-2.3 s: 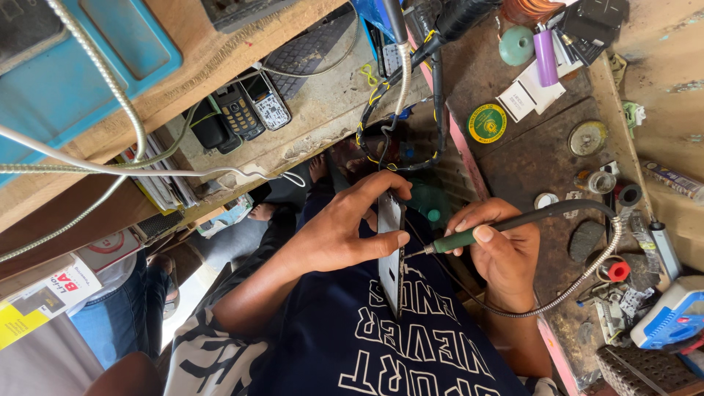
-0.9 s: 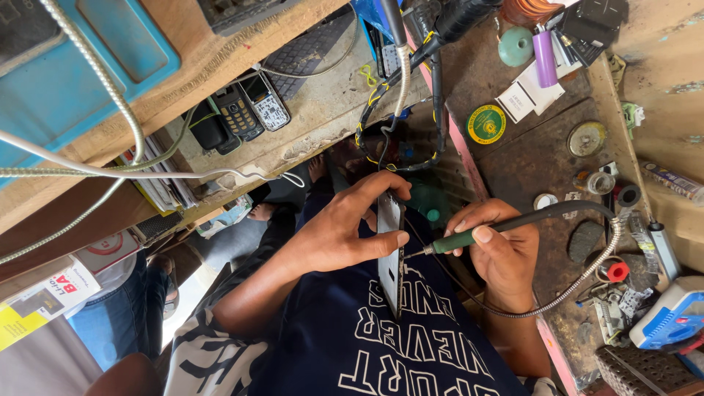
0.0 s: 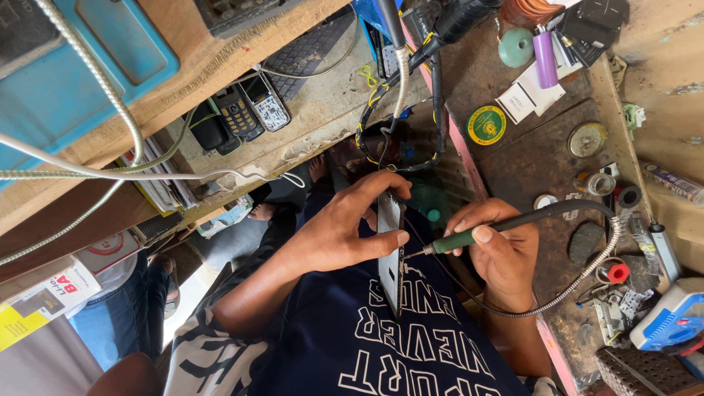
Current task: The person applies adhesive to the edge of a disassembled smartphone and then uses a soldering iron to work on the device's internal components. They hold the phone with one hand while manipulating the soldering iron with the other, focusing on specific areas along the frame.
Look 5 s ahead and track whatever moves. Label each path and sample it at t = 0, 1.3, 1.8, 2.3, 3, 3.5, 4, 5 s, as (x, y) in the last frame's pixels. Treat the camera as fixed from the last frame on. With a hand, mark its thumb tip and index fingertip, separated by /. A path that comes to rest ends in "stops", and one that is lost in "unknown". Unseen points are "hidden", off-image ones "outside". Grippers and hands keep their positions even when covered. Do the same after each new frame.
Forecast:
dark smartphone: (389, 253) (389, 255) (387, 253) (391, 258) (390, 260) (387, 268) (364, 262) (362, 250)
green-handled soldering iron: (456, 241) (462, 248) (606, 239) (593, 244) (648, 234) (509, 131) outside (537, 57)
left hand: (402, 241)/(406, 192) (399, 239)/(404, 192) (391, 232)/(400, 189) (393, 235)/(409, 196) (394, 243)/(406, 202) (391, 243)/(396, 210) (370, 239)/(371, 208) (365, 232)/(368, 200)
right hand: (482, 228)/(465, 225) (488, 236)/(473, 231) (643, 251)/(631, 241) (626, 254)/(604, 241) (678, 256)/(661, 243) (540, 151)/(549, 127) outside (596, 54)/(551, 31)

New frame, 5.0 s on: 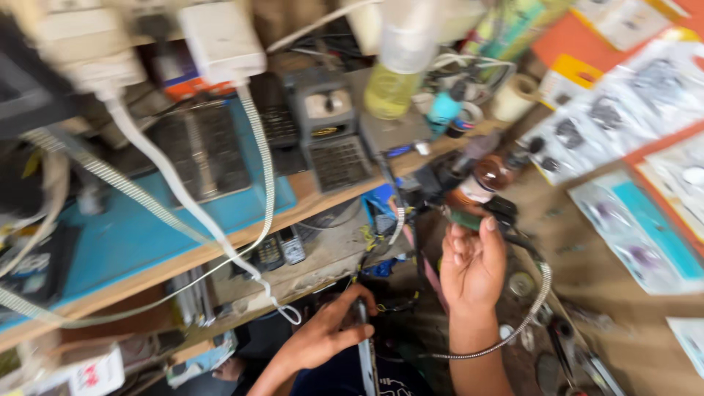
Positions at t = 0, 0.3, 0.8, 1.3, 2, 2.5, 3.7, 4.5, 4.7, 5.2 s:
dark smartphone: (366, 352) (375, 358) (378, 364) (372, 358) (374, 349) (386, 358) (430, 378) (434, 381) (435, 381) (430, 377)
green-handled soldering iron: (466, 220) (488, 258) (500, 272) (354, 149) (487, 235) (511, 274) outside outside outside (538, 344)
left hand: (370, 333)/(371, 310) (378, 335)/(382, 309) (382, 340)/(386, 315) (380, 332)/(376, 312) (381, 329)/(382, 307) (392, 337)/(394, 313) (433, 360)/(438, 336) (439, 362)/(437, 340) (440, 364)/(438, 341) (433, 362)/(432, 335)
right hand: (493, 220)/(470, 209) (512, 256)/(491, 252) (526, 269)/(501, 265) (351, 156)/(351, 135) (510, 229)/(485, 229) (533, 265)/(510, 267) outside outside outside (496, 343)/(519, 343)

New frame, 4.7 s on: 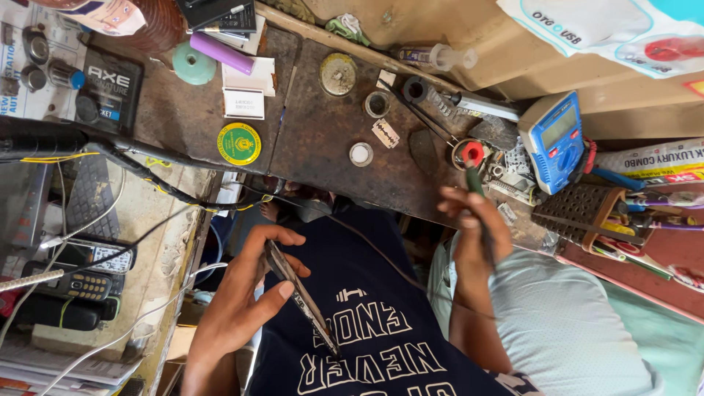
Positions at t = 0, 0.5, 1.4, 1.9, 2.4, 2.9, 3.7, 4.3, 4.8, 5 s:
dark smartphone: (303, 298) (291, 304) (287, 301) (329, 195) (335, 173) (326, 167) (323, 169) (322, 173) (316, 171) (316, 170)
green-handled soldering iron: (474, 185) (394, 138) (458, 178) (420, 205) (401, 195) (397, 190) (418, 176) (418, 130) (406, 107) (404, 105)
small round white cap: (361, 154) (360, 154) (393, 177) stops
left hand: (291, 285)/(290, 242) (280, 294)/(277, 246) (276, 287)/(275, 233) (315, 169)/(295, 106) (319, 147)/(303, 92) (343, 176)/(292, 92) (349, 205)/(312, 116) (335, 191)/(302, 106) (334, 189)/(285, 103) (334, 190)/(287, 102)
right hand: (470, 220)/(472, 199) (358, 171)/(373, 160) (419, 197)/(434, 195) (384, 249)/(400, 225) (365, 227)/(379, 211) (360, 228)/(374, 206) (403, 212)/(410, 190) (432, 141)/(441, 128) (391, 109)/(397, 95) (391, 106)/(397, 95)

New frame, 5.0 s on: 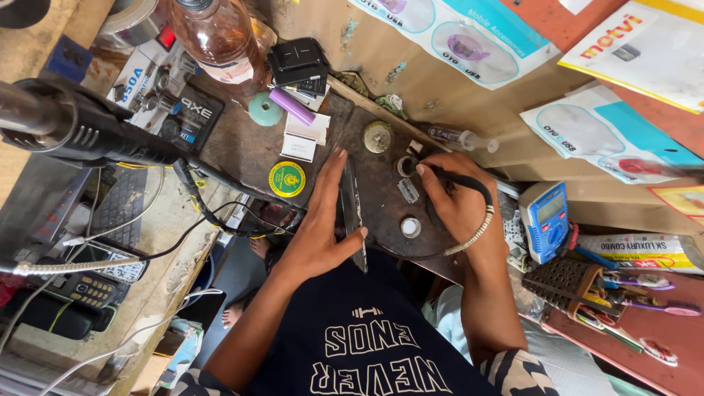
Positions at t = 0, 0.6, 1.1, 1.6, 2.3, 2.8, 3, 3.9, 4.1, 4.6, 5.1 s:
green-handled soldering iron: (433, 171) (471, 219) (474, 229) (425, 241) (411, 221) stops
left hand: (362, 231)/(341, 152) (355, 228)/(342, 170) (357, 231)/(348, 185) (351, 232)/(350, 197) (355, 238)/(352, 207) stops
right hand: (422, 169)/(428, 161) (496, 221)/(480, 212) (495, 228)/(480, 222) (443, 255)/(442, 238) (431, 223)/(423, 213) (429, 223)/(422, 213) unknown

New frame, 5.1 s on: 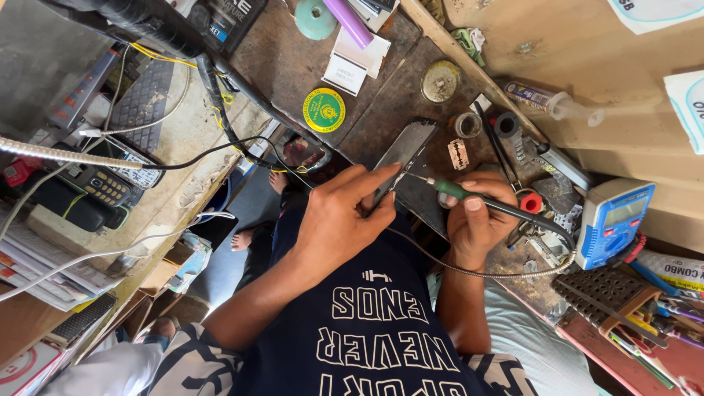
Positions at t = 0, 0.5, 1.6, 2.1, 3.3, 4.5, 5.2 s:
green-handled soldering iron: (453, 190) (452, 194) (451, 194) (450, 195) (452, 194) (483, 197) (493, 194)
right hand: (473, 197)/(471, 187) (462, 203)/(471, 192) (458, 204)/(471, 194) (459, 205)/(470, 195) (458, 203)/(470, 194) (496, 212)/(504, 197) (506, 219)/(509, 196)

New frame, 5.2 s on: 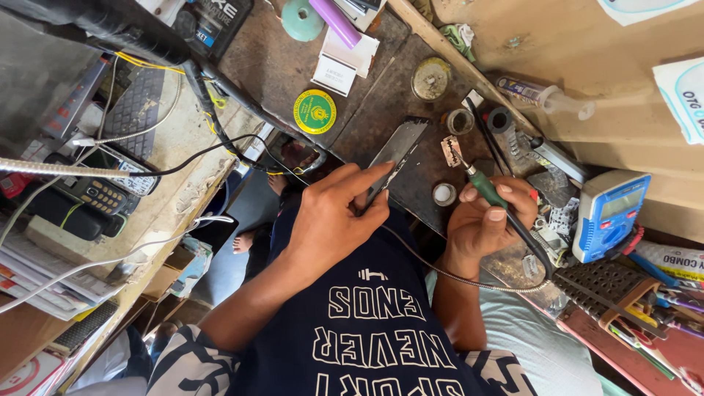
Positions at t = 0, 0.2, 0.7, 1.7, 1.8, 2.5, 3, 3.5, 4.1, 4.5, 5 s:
dark smartphone: (394, 157) (396, 156) (395, 156) (394, 155) (394, 155) (394, 155) (394, 155) (393, 156) (417, 235) (415, 244) (414, 253)
green-handled soldering iron: (487, 190) (462, 196) (440, 196) (440, 195) (439, 195) (440, 195) (440, 195) (483, 196) (537, 226) (536, 241) (538, 248)
left hand: (383, 195)/(388, 159) (383, 195)/(389, 159) (384, 195)/(388, 159) (384, 195)/(387, 159) (384, 195)/(387, 159) (383, 196)/(388, 160) (384, 195)/(387, 159) (384, 195)/(387, 159) (384, 256)/(407, 225) (378, 275)/(403, 248) (378, 285)/(402, 258)
right hand: (501, 215)/(503, 192) (478, 210)/(479, 195) (452, 209)/(456, 196) (453, 209)/(455, 196) (453, 209)/(455, 196) (452, 209)/(456, 196) (454, 209)/(456, 196) (500, 216)/(499, 197) (517, 267)/(531, 245) (474, 255)/(518, 258) (476, 261)/(518, 267)

